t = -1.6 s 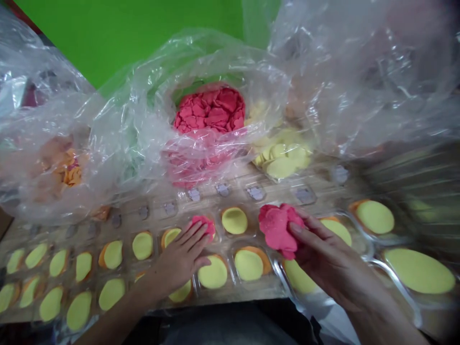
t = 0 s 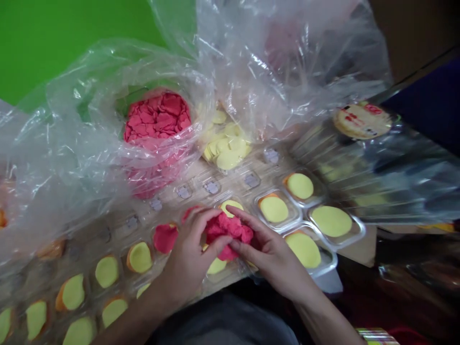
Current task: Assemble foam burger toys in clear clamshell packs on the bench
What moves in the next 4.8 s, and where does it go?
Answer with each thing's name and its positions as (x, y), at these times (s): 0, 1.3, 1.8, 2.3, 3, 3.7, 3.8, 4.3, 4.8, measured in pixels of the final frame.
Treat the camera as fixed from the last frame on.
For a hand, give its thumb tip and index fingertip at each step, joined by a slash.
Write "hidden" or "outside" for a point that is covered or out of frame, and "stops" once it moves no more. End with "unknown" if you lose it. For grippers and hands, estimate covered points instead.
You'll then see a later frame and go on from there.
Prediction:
pink foam slice: (230, 233) (232, 213) (232, 209) stops
pink foam slice: hidden hidden hidden hidden hidden (145, 151) (152, 164) (227, 210) (296, 211)
pink foam slice: hidden hidden hidden (170, 106) (178, 100) (160, 179) (163, 199) (220, 254) (331, 314)
left hand: (222, 233)/(218, 213) (173, 219)/(172, 211) (128, 141)/(133, 151) (169, 132)/(162, 116) (169, 132)/(164, 123) (152, 160)/(165, 151) (153, 156)/(169, 171) (214, 221)/(223, 214) (288, 206)/(289, 207)
right hand: (233, 237)/(227, 208) (235, 207)/(228, 198) (176, 114)/(174, 119) (173, 116)/(166, 104) (181, 90)/(178, 91) (165, 176)/(162, 147) (173, 198)/(168, 159) (228, 249)/(215, 209) (348, 300)/(317, 266)

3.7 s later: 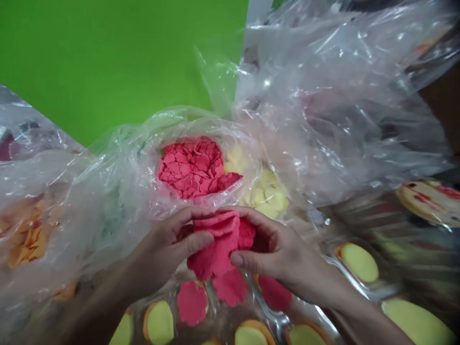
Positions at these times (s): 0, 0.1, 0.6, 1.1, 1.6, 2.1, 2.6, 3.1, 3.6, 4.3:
pink foam slice: (216, 232) (223, 249) (292, 313) (358, 307) (351, 297) stops
pink foam slice: hidden hidden hidden outside outside (371, 265) (367, 259) stops
pink foam slice: hidden hidden hidden hidden hidden outside outside outside outside (437, 328)
pink foam slice: (219, 257) (227, 291) outside outside hidden outside hidden hidden outside outside
left hand: (212, 232)/(219, 217) (213, 228)/(222, 240) (275, 319)/(287, 311) (353, 296)/(354, 297) (417, 342)/(416, 332) (374, 260)/(380, 254) outside outside (456, 339)/outside outside
right hand: (228, 258)/(217, 212) (239, 292)/(226, 230) outside/(276, 301) outside unknown

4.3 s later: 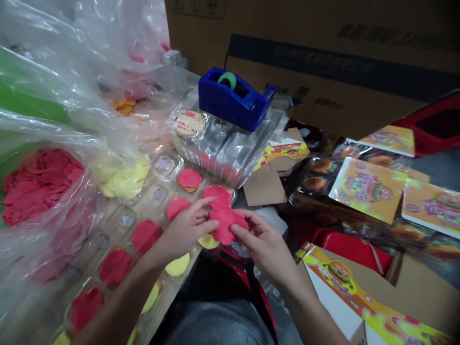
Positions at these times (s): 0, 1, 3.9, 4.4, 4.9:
pink foam slice: (227, 225) (210, 230) stops
left hand: (215, 218)/(215, 200) (35, 217)/(55, 195) unknown
right hand: (232, 223)/(230, 213) (174, 228)/(156, 220) unknown

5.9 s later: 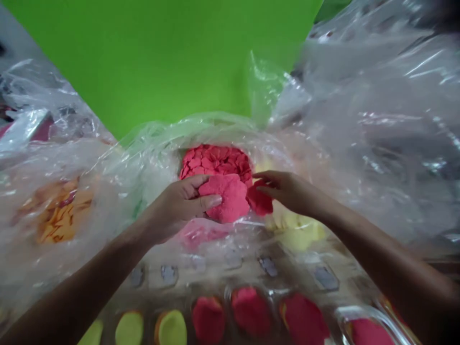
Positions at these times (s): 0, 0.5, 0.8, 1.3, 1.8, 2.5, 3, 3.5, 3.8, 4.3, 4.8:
pink foam slice: (224, 197) outside outside stops
pink foam slice: (259, 198) (252, 202) (251, 192) (242, 194) (242, 194) hidden hidden hidden hidden hidden hidden
pink foam slice: hidden hidden hidden hidden hidden (181, 191) (175, 166) (183, 177) (210, 247) outside (176, 337)
bunch of pink foam slices: hidden hidden hidden hidden hidden (216, 195) (213, 189) (220, 200) (229, 291) outside outside
left hand: (220, 203)/(226, 191) outside outside/(225, 338) (206, 279)/(196, 245) (169, 212)/(169, 216) (179, 205)/(184, 209) (180, 166)/(182, 168) (184, 180)/(193, 179) (211, 251)/(213, 240) (169, 338)/(178, 322) (168, 334)/(170, 326)
right hand: (258, 186)/(251, 177) (250, 206)/(244, 195) (253, 183)/(249, 174) (248, 218)/(235, 230) (204, 211)/(201, 212) (218, 185)/(223, 183) (216, 180)/(222, 182) (233, 191)/(234, 174) (240, 272)/(231, 228) outside/(277, 296) outside/(255, 317)

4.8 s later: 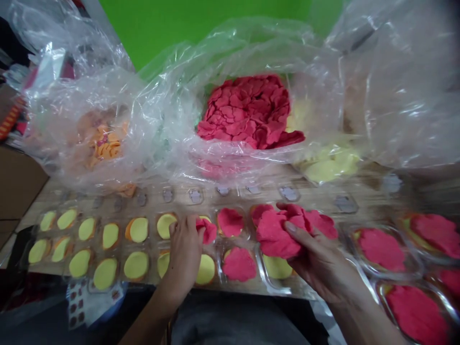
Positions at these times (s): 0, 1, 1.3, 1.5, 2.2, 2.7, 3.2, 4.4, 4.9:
pink foam slice: hidden (391, 287) hidden hidden (388, 306) (400, 311) stops
bunch of pink foam slices: (282, 231) (335, 267) (413, 296) (449, 331) outside outside outside outside (376, 297)
left hand: (199, 229)/(200, 225) (289, 257)/(273, 236) (315, 266)/(335, 248) (343, 300)/(387, 324) (285, 266)/(299, 254) (277, 251)/(279, 243) (407, 296)/(381, 264) (312, 135)/(308, 147) (356, 286)/(372, 275)
right hand: (284, 220)/(280, 208) (332, 265)/(317, 226) (402, 293)/(383, 251) (443, 302)/(405, 282) outside outside/(459, 286) outside/(443, 279) outside/(448, 291) (376, 301)/(373, 264)

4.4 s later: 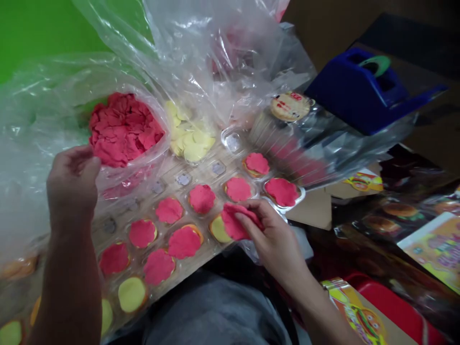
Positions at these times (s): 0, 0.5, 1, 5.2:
bunch of pink foam slices: (238, 221) (226, 231) (216, 222) hidden
left hand: (104, 156)/(121, 161) (220, 230)/(226, 216) (173, 207)/(181, 203) unknown
right hand: (237, 214)/(234, 208) (230, 233)/(225, 209) (218, 202)/(220, 198) (108, 126)/(106, 114)

